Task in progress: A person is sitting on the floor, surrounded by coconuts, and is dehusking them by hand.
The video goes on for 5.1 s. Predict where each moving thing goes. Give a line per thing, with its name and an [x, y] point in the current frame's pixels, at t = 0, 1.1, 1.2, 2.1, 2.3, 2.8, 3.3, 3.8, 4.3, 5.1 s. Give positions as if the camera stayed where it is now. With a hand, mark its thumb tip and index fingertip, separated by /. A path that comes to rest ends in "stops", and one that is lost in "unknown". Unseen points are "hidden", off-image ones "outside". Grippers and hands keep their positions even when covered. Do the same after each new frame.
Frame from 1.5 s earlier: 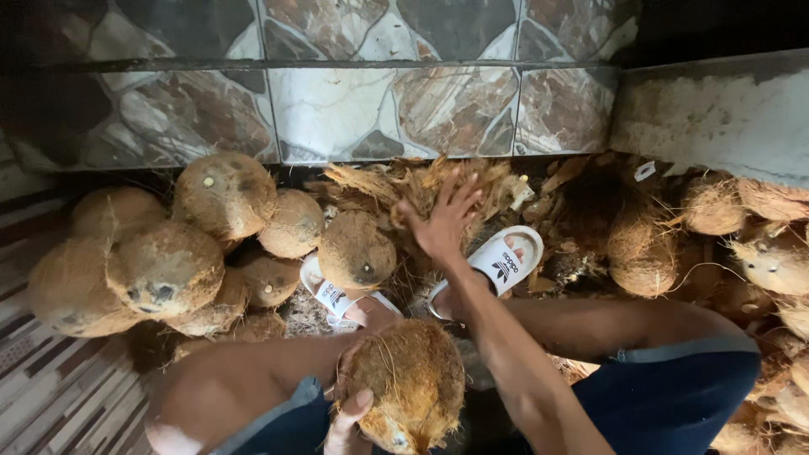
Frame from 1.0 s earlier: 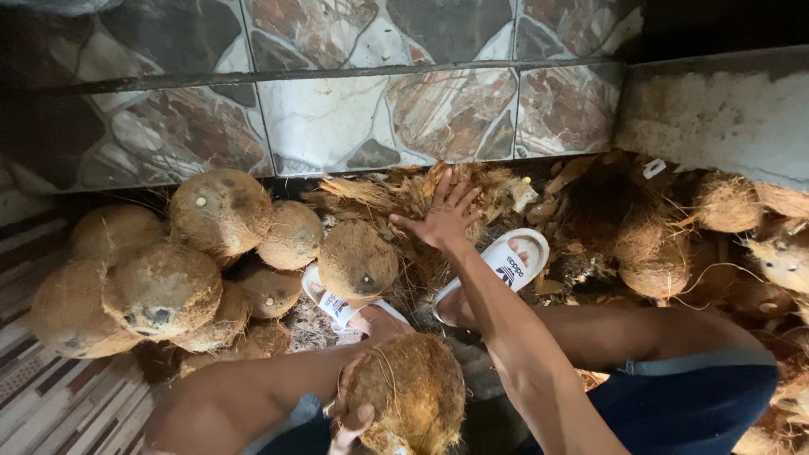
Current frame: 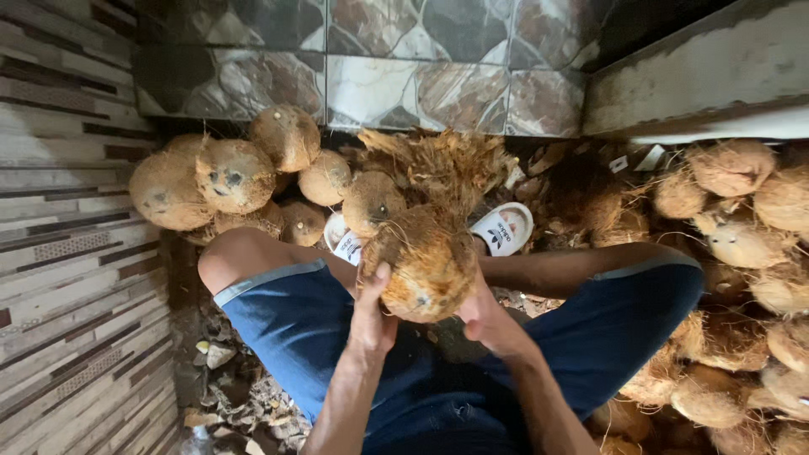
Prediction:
cracked dehusked coconut: [420, 264] [441, 343] [445, 345] [440, 332] [446, 332] [445, 330] [440, 309] [422, 296] [403, 264] [403, 257]
small husk scrap: hidden hidden hidden hidden hidden hidden [503, 305] [517, 260] [472, 222] hidden
left hand: [389, 268]/[377, 245] [437, 323]/[391, 280] [442, 331]/[407, 281] [426, 308]/[402, 277] [431, 310]/[419, 283] [430, 302]/[409, 277] [408, 302]/[414, 282] [381, 278]/[397, 264] [377, 248]/[378, 238] [367, 259]/[374, 261]
right hand: [462, 341]/[442, 242] [520, 422]/[463, 393] [500, 414]/[446, 415] [479, 403]/[451, 354] [483, 388]/[457, 373] [507, 379]/[473, 373] [566, 321]/[531, 341] [526, 275]/[510, 258] [470, 230]/[475, 218] [473, 170]/[481, 172]

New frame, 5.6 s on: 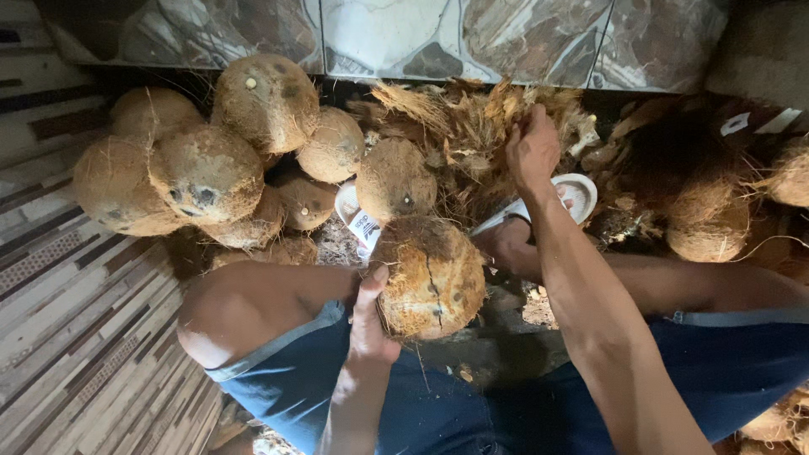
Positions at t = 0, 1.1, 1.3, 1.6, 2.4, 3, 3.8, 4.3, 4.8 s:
cracked dehusked coconut: [427, 278] [377, 281] [346, 242] [308, 200] [305, 198] [311, 206] [322, 192] [314, 205] [315, 205]
left hand: [388, 268]/[396, 255] [351, 301]/[340, 266] [289, 254]/[308, 242] [272, 225]/[298, 220] [282, 238]/[308, 227] [278, 246]/[303, 239] [286, 216]/[300, 224] [280, 233]/[311, 222] [281, 232]/[317, 224]
right hand: [517, 130]/[528, 124] [364, 328]/[398, 240] [319, 299]/[366, 205] [294, 264]/[310, 174] [277, 259]/[282, 173] [311, 261]/[316, 183] [297, 216]/[318, 144] [287, 254]/[307, 177] [295, 254]/[320, 184]

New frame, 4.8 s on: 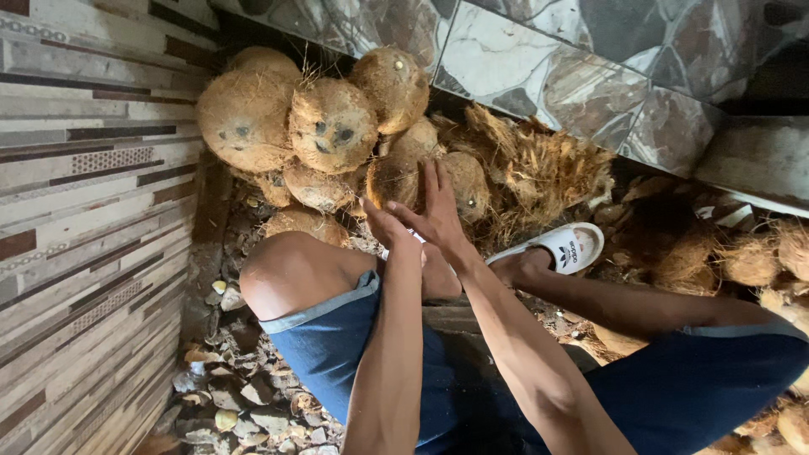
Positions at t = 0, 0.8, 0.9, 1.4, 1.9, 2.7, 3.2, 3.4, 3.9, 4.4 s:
hairy brown coconut: [685, 274] [685, 274] [685, 274] [685, 274] [685, 274] [673, 286] [655, 285] [657, 289] [653, 293] [660, 302]
left hand: [370, 199]/[386, 207] [502, 198]/[485, 185] [523, 200]/[512, 189] [549, 218]/[535, 231] [595, 233]/[581, 225] [708, 292]/[688, 269] [735, 300]/[710, 274] [754, 306]/[725, 280] [718, 306]/[689, 274] [730, 313]/[747, 295]
right hand: [388, 216]/[426, 163] [550, 247]/[568, 208] [576, 261]/[598, 217] outside outside [683, 280]/[731, 291] [660, 282]/[711, 280] [682, 283]/[704, 286] [701, 296]/[704, 283] [720, 305]/[684, 296]

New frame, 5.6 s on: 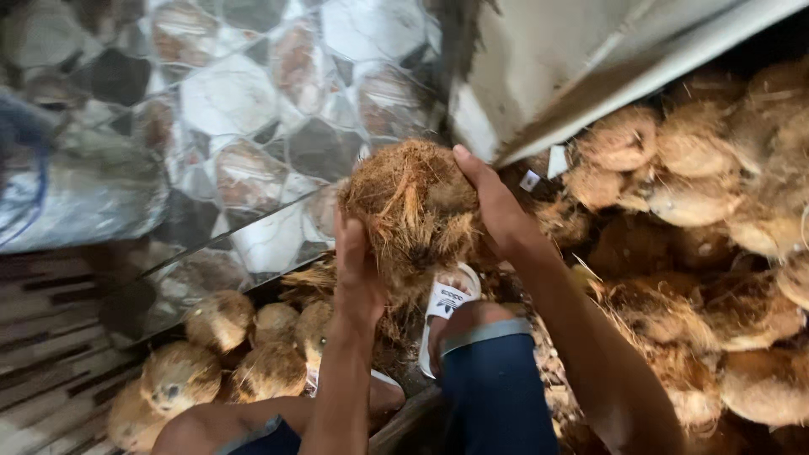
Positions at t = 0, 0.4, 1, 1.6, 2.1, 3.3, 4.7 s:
hairy brown coconut: [411, 209] [345, 382] outside outside outside outside [331, 441]
tuft of husk fibre: hidden hidden hidden hidden outside [376, 451] [384, 378]
left hand: [354, 221]/[343, 197] [237, 392]/[333, 317] outside/[318, 428] outside/[344, 425] outside/[350, 423] outside/[327, 432] [273, 454]/[314, 412]
right hand: [448, 147]/[462, 156] [365, 338]/[338, 333] [359, 425]/[335, 421] outside outside [376, 398]/[355, 404] [381, 407]/[383, 361]

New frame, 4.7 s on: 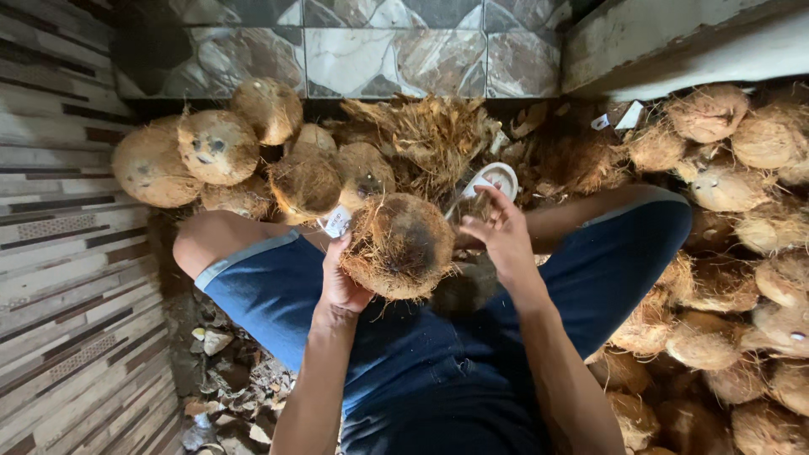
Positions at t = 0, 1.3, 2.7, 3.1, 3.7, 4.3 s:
hairy brown coconut: [398, 246] [411, 283] [414, 240] [432, 236] [418, 247] [430, 279]
tuft of husk fibre: [473, 210] [482, 108] hidden hidden hidden hidden
left hand: [351, 231]/[373, 224] [389, 307]/[371, 275] [368, 230]/[388, 225] [351, 234]/[386, 196] [365, 238]/[374, 227] [412, 265]/[412, 241]
right hand: [462, 232]/[475, 197] [489, 112]/[492, 102] [479, 160]/[432, 164] [492, 205]/[452, 192] [520, 235]/[479, 227] [449, 281]/[454, 310]

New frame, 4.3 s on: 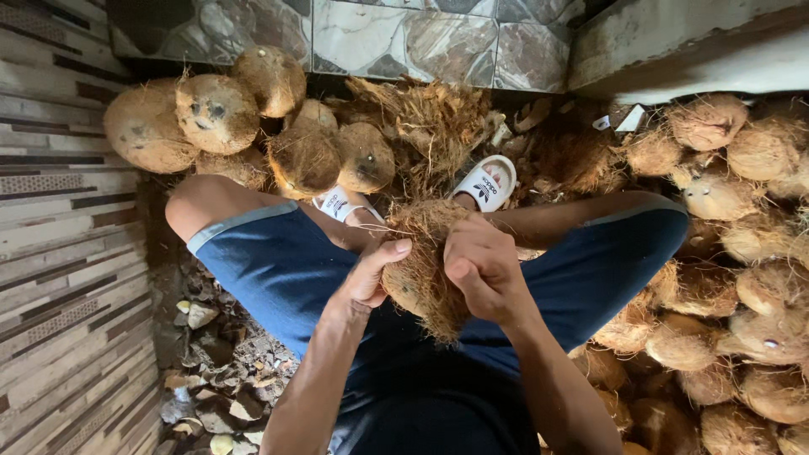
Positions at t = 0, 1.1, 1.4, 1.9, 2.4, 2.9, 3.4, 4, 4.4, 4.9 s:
left hand: [410, 250]/[411, 226] [418, 232]/[418, 219] [410, 233]/[402, 218] [408, 230]/[409, 221] [412, 236]/[411, 225] [408, 236]/[411, 225] [406, 236]/[412, 231] [394, 244]/[397, 231] [396, 235]/[403, 227] [387, 234]/[393, 225]
right hand: [456, 263]/[456, 293] [492, 232]/[477, 276] [458, 249]/[468, 281] [514, 214]/[472, 258] [528, 189]/[497, 259] [515, 213]/[488, 274] [544, 210]/[489, 260] [562, 190]/[525, 254] [507, 248]/[452, 257] [553, 176]/[535, 233]

